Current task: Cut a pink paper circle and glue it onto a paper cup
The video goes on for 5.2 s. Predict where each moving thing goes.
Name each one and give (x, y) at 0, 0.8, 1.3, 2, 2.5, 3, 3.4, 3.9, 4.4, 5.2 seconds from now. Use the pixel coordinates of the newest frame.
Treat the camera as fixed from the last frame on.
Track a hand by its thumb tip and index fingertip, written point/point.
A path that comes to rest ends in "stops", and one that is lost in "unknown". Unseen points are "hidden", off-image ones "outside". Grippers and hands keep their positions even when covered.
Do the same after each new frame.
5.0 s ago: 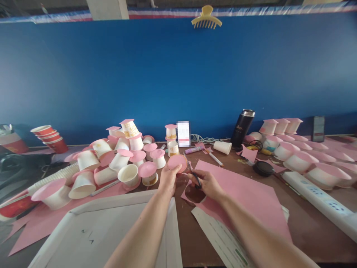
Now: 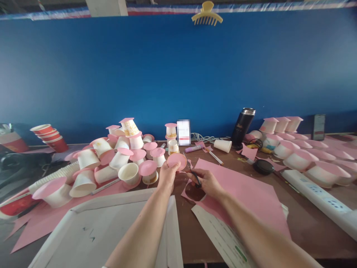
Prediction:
pink paper circle: (177, 162) (176, 161) (176, 161) (174, 161) (174, 161) (175, 161) (177, 162) (185, 162) (179, 155) (181, 156)
black-handled scissors: (194, 173) (194, 174) (194, 174) (194, 172) (194, 173) (193, 174) (200, 166) (202, 164) (193, 178) (193, 179)
right hand: (188, 173)/(187, 177) (187, 174)/(186, 177) (187, 174)/(186, 178) (188, 172)/(187, 176) (187, 173)/(186, 176) (188, 174)/(186, 172) (195, 168)/(202, 167) (199, 165)/(201, 163) (187, 178)/(185, 177) (187, 179)/(186, 179)

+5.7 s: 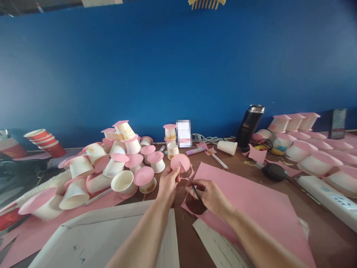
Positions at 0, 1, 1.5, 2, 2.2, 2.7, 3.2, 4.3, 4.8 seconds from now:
pink paper circle: (180, 164) (175, 161) (181, 164) (214, 196) (225, 227) (222, 220) (216, 202) (183, 164) (186, 168)
black-handled scissors: (194, 188) (198, 185) (196, 181) (197, 177) (197, 176) (196, 177) (194, 176) (198, 186) (198, 186)
left hand: (180, 166)/(178, 171) (176, 164)/(173, 169) (182, 167)/(178, 172) (206, 196)/(205, 198) (216, 225)/(214, 223) (214, 219)/(210, 218) (209, 202)/(208, 203) (181, 169)/(179, 176) (184, 170)/(182, 178)
right hand: (188, 189)/(187, 191) (196, 188)/(204, 189) (200, 188)/(205, 183) unknown

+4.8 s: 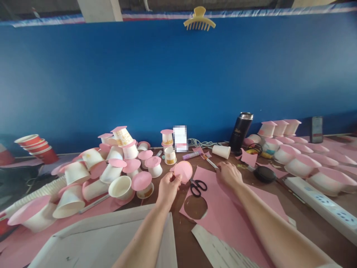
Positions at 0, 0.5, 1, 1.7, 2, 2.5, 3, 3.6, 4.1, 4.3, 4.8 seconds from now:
pink paper circle: (183, 172) (184, 173) (186, 174) (188, 182) (189, 185) (189, 192) (189, 192) (185, 194) stops
white marker pen: (212, 164) (206, 153) (204, 160) (196, 173) (194, 173) (191, 177) (191, 177) (200, 175) (202, 172) (202, 175) (197, 179)
orange marker cap: (204, 156) (198, 144) (201, 149) (187, 163) (186, 165) (181, 170) (181, 169) (183, 174) (185, 177) (198, 191) (192, 195)
left hand: (181, 175)/(179, 182) (184, 178)/(183, 181) (185, 179)/(185, 180) (185, 187)/(181, 177) (183, 184)/(186, 180) (189, 195)/(189, 191) (188, 191)/(188, 193) (179, 184)/(180, 188) (179, 189)/(178, 195) (179, 191)/(177, 195) (179, 190)/(181, 191)
right hand: (217, 168)/(217, 168) (213, 162)/(213, 161) (200, 167)/(199, 172) (194, 179)/(200, 186) (195, 180)/(201, 189) (191, 184)/(194, 193) (189, 182)/(195, 195) (201, 176)/(202, 179) (204, 171)/(204, 169) (200, 175)/(201, 177) (197, 173)/(196, 177)

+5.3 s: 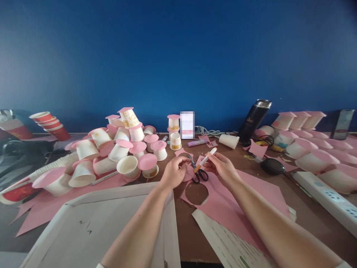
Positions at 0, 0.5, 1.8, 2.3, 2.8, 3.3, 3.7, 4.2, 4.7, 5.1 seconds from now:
white marker pen: (206, 158) (207, 157) (213, 155) (212, 157) (199, 164) (194, 168) (194, 166) (195, 165) (196, 165) (204, 160)
orange marker cap: (196, 169) (193, 167) hidden (168, 158) stops
left hand: (187, 164)/(191, 161) (194, 166)/(193, 171) (190, 171)/(187, 162) (193, 175)/(190, 174) (184, 167)/(185, 173) stops
right hand: (206, 152)/(206, 156) (203, 155)/(200, 158) (211, 150)/(208, 156) (209, 151)/(208, 157) (196, 164)/(195, 169) (191, 169)/(187, 169) (190, 170)/(187, 172) (190, 170)/(190, 174) (192, 169)/(192, 173) (202, 157)/(204, 166)

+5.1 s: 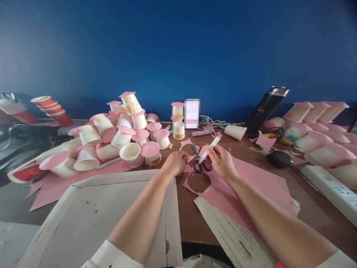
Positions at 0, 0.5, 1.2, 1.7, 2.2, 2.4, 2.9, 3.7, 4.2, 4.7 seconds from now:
white marker pen: (209, 149) (208, 150) (208, 149) (211, 147) (216, 145) (216, 145) (214, 147) (211, 147) (185, 145) (186, 143)
orange marker cap: (171, 147) hidden hidden (189, 153) (189, 148) (190, 149) (193, 150) (194, 148) hidden hidden
left hand: (186, 156)/(187, 161) (178, 149)/(181, 145) (174, 153)/(177, 154) (189, 155)/(192, 154) (191, 147)/(188, 146) (190, 147)/(188, 146) (194, 149)/(192, 149) (193, 145)/(191, 149) (177, 149)/(179, 145) (180, 147)/(184, 146)
right hand: (207, 146)/(208, 156) (207, 147)/(207, 156) (205, 147)/(205, 154) (208, 145)/(205, 147) (213, 143)/(210, 144) (213, 143)/(210, 145) (210, 144)/(207, 144) (206, 146)/(202, 148) (206, 144)/(204, 145) (201, 139)/(200, 134)

